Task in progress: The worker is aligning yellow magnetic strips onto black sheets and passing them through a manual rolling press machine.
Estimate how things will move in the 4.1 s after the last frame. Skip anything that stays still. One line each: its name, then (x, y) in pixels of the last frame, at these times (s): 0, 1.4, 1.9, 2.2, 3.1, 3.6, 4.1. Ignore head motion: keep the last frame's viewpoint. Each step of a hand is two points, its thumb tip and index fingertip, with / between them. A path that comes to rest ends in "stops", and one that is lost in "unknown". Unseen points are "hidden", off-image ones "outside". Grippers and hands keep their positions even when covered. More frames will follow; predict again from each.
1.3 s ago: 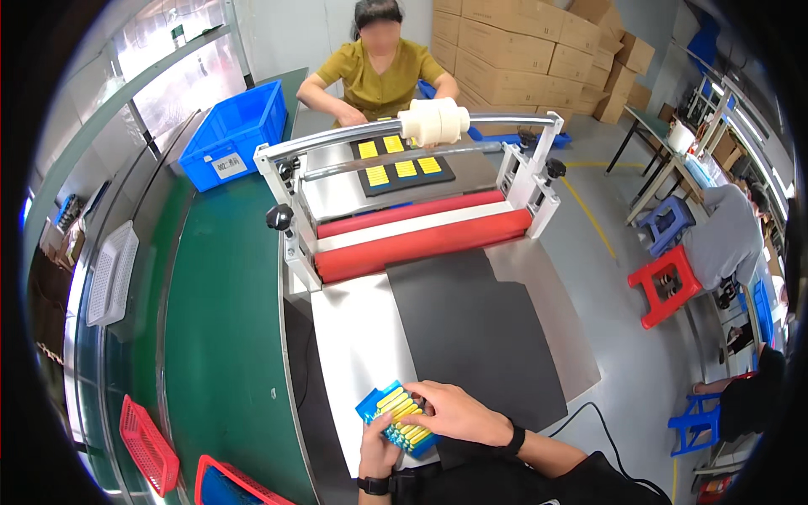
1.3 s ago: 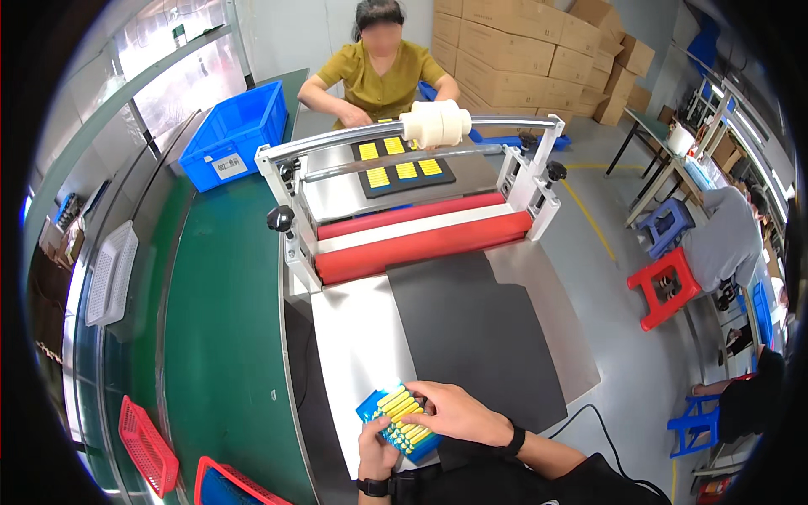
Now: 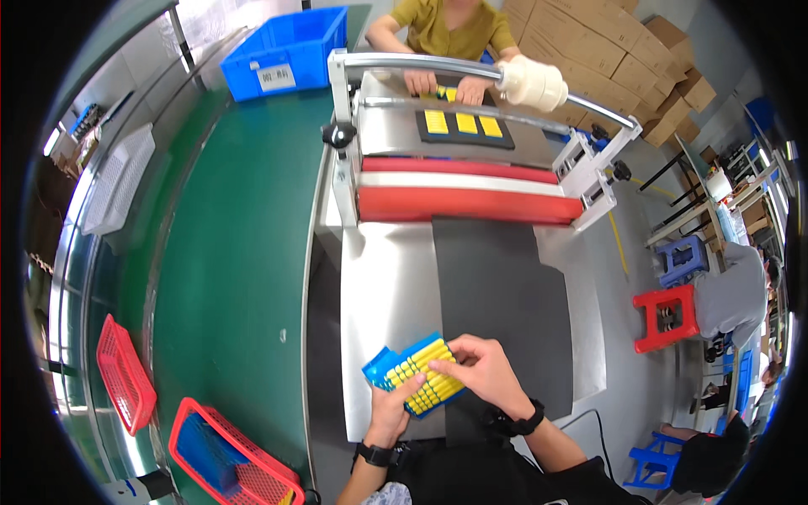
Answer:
stack of blue cards with yellow strips: (407, 379) (419, 381) (425, 383) (425, 382) (393, 418) (411, 386) (421, 383)
blue card with yellow strips: hidden (468, 298) (470, 297) (478, 298) (468, 334) (473, 284) (468, 258)
blue card with yellow strips: (432, 369) (490, 294) (491, 294) (498, 295) (479, 330) (491, 281) (485, 249)
left hand: (422, 376)/(413, 357) (426, 369)/(421, 353) (428, 370)/(425, 353) (431, 372)/(428, 354) (402, 412)/(408, 389) (423, 377)/(422, 359) (430, 372)/(428, 356)
right hand: (435, 364)/(439, 358) (496, 282)/(493, 278) (496, 283)/(493, 283) (504, 281)/(505, 282) (466, 328)/(472, 320) (487, 270)/(487, 269) (486, 241)/(493, 237)

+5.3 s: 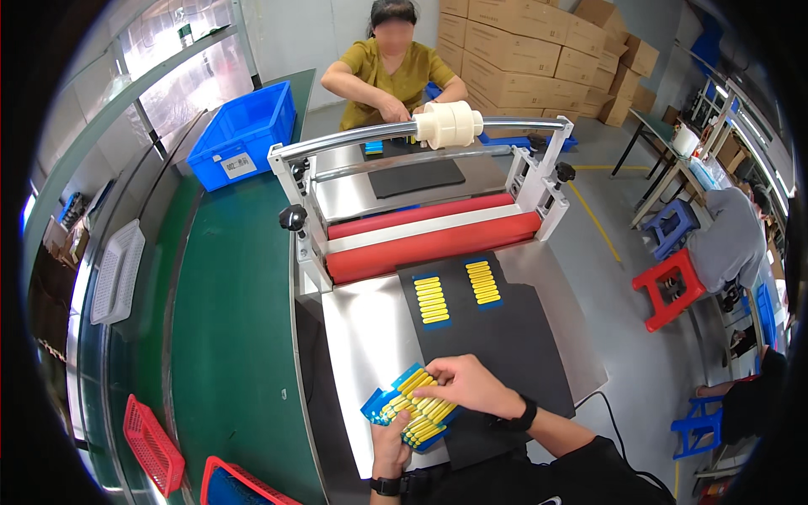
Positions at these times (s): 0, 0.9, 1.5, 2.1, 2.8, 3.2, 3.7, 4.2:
stack of blue cards with yellow strips: (401, 413) (398, 423) (411, 417) (414, 414) (416, 413) (414, 416) (412, 412) (419, 408)
blue card with yellow strips: hidden hidden hidden hidden hidden (464, 363) (462, 362) (498, 343)
blue card with yellow strips: hidden hidden hidden hidden hidden (473, 358) (470, 355) (508, 334)
left hand: (407, 409)/(399, 391) (413, 416)/(402, 402) (422, 411)/(411, 397) (424, 409)/(411, 395) (425, 409)/(413, 395) (422, 403)/(411, 392) (421, 400)/(411, 388) (426, 395)/(416, 383)
right hand: (418, 395)/(423, 385) (421, 407)/(419, 399) (438, 394)/(439, 389) (440, 396)/(446, 395) (439, 402)/(439, 397) (467, 350)/(470, 349) (466, 345)/(477, 349) (509, 327)/(520, 327)

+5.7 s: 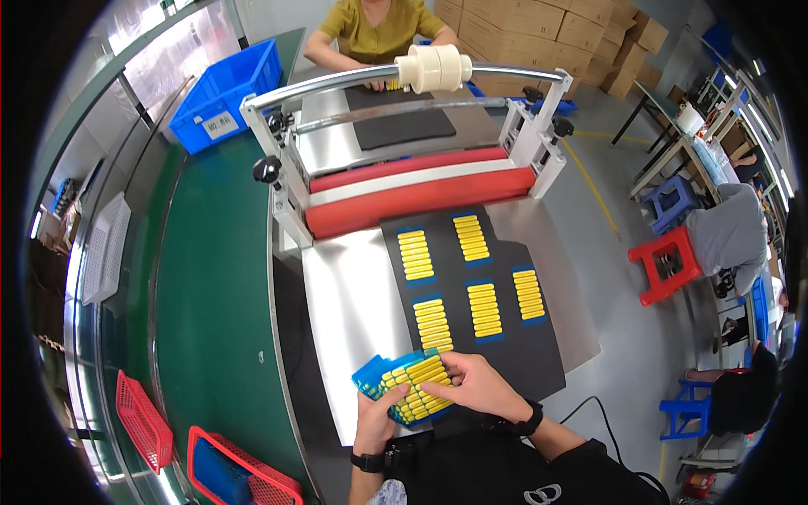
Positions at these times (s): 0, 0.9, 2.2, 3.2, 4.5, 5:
stack of blue cards with yellow strips: (396, 386) (383, 387) (404, 384) (400, 403) stops
blue card with yellow strips: hidden (463, 394) (506, 370) stops
blue card with yellow strips: hidden (472, 384) (560, 343) (555, 351) stops
left hand: (405, 387)/(391, 364) (395, 379)/(387, 365) (423, 370)/(412, 362) (415, 389)/(419, 380) stops
right hand: (424, 388)/(427, 374) (459, 386)/(467, 385) (551, 338)/(552, 335) (562, 340)/(563, 336) (562, 329)/(562, 329) (559, 330)/(563, 330)

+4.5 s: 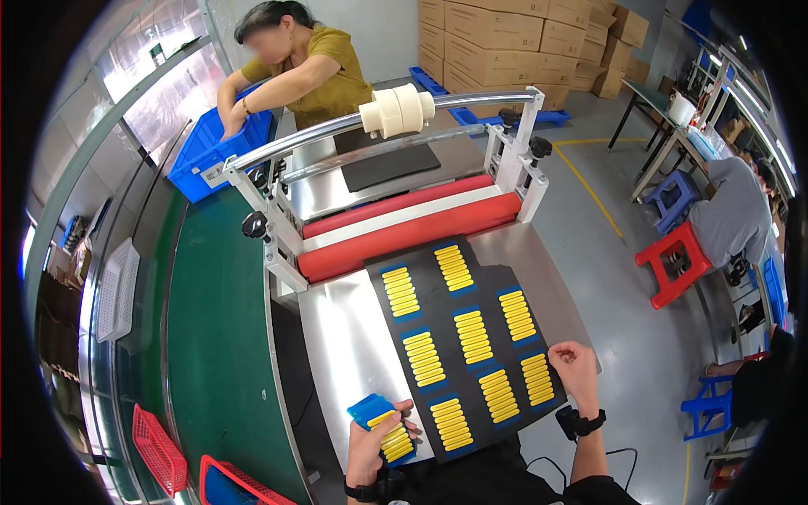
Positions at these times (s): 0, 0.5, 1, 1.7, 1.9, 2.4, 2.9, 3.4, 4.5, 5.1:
stack of blue cards with yellow strips: (385, 428) (389, 428) (384, 428) (385, 432) (386, 431) (386, 427) (382, 423) (384, 418) (331, 449) (325, 454)
glossy black rectangular sheet: (386, 159) (386, 159) (386, 159) (386, 159) (386, 159) (386, 159) (386, 159) (386, 159) (386, 159) (212, 309)
left hand: (399, 414)/(402, 409) (401, 416)/(404, 409) (399, 414)/(403, 408) (401, 417)/(404, 412) (401, 417)/(405, 410) (396, 412)/(400, 404) (396, 406)/(399, 394) (396, 404)/(399, 390) (324, 433)/(327, 425) (322, 437)/(328, 435)
right hand: (552, 353)/(553, 353) (549, 355)/(554, 354) (551, 356)/(552, 354) (553, 357)/(556, 356) (553, 355)/(555, 354) (546, 347)/(548, 347) (541, 337)/(544, 336) (540, 335)/(542, 335) (274, 413)/(278, 401) (191, 361)/(215, 326)

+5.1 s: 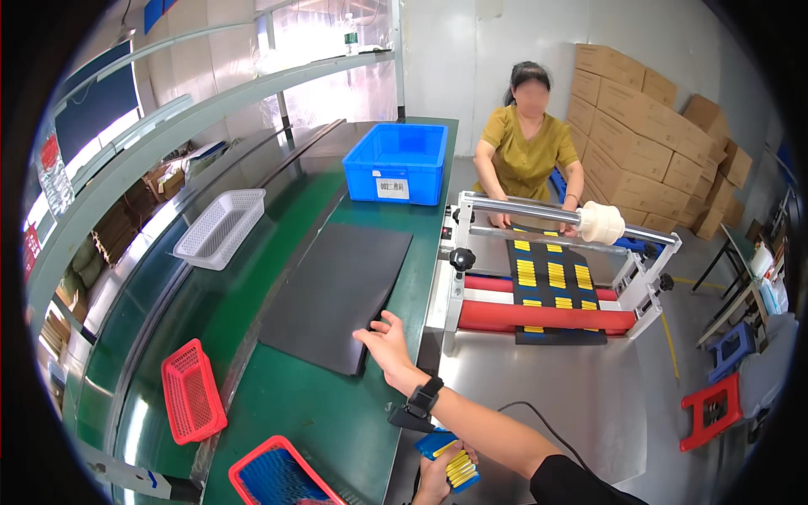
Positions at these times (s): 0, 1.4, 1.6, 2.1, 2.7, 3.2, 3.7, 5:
stack of blue cards with yellow strips: (451, 461) (461, 443) (484, 440) (514, 438) (503, 428) (511, 431) (502, 445) (503, 432)
glossy black rectangular sheet: (338, 294) (546, 399) (566, 402) (588, 395) (567, 389) (587, 378) stops
left hand: (458, 444)/(462, 444) (476, 431)/(469, 421) (498, 426)/(494, 419) (521, 418)/(520, 416) (503, 405)/(508, 410) (500, 406)/(516, 418) (504, 439)/(502, 427) (496, 435)/(495, 428)
right hand: (352, 333)/(383, 313) (587, 445)/(586, 416) (597, 453)/(600, 422) (617, 440)/(620, 411) (603, 429)/(608, 403) (564, 434)/(564, 407) (512, 451)/(515, 425) (525, 426)/(524, 418)

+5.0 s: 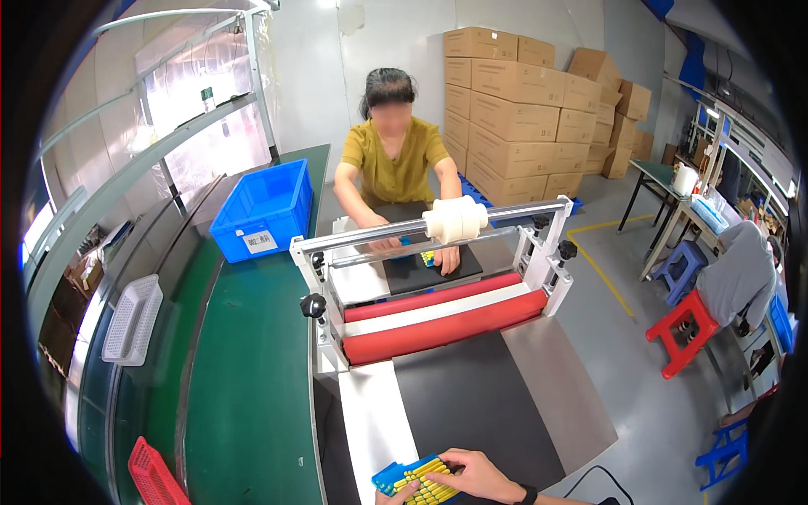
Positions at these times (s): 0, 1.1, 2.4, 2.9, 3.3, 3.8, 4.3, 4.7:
blue card with yellow strips: hidden hidden (441, 376) (462, 371) stops
blue card with yellow strips: hidden hidden (449, 365) (474, 359) (493, 357) stops
left hand: (412, 483)/(413, 475) (407, 482)/(398, 469) (410, 475)/(411, 468) (411, 473)/(412, 466) (411, 475)/(411, 468) (415, 489)/(410, 480) (404, 491)/(409, 474) (404, 485)/(395, 471)
right hand: (428, 477)/(431, 465) (418, 475)/(421, 467) (444, 360)/(453, 360) (472, 355)/(483, 355) (491, 353)/(502, 342) (446, 463)/(446, 450) (429, 491)/(426, 468) (413, 484)/(411, 463)

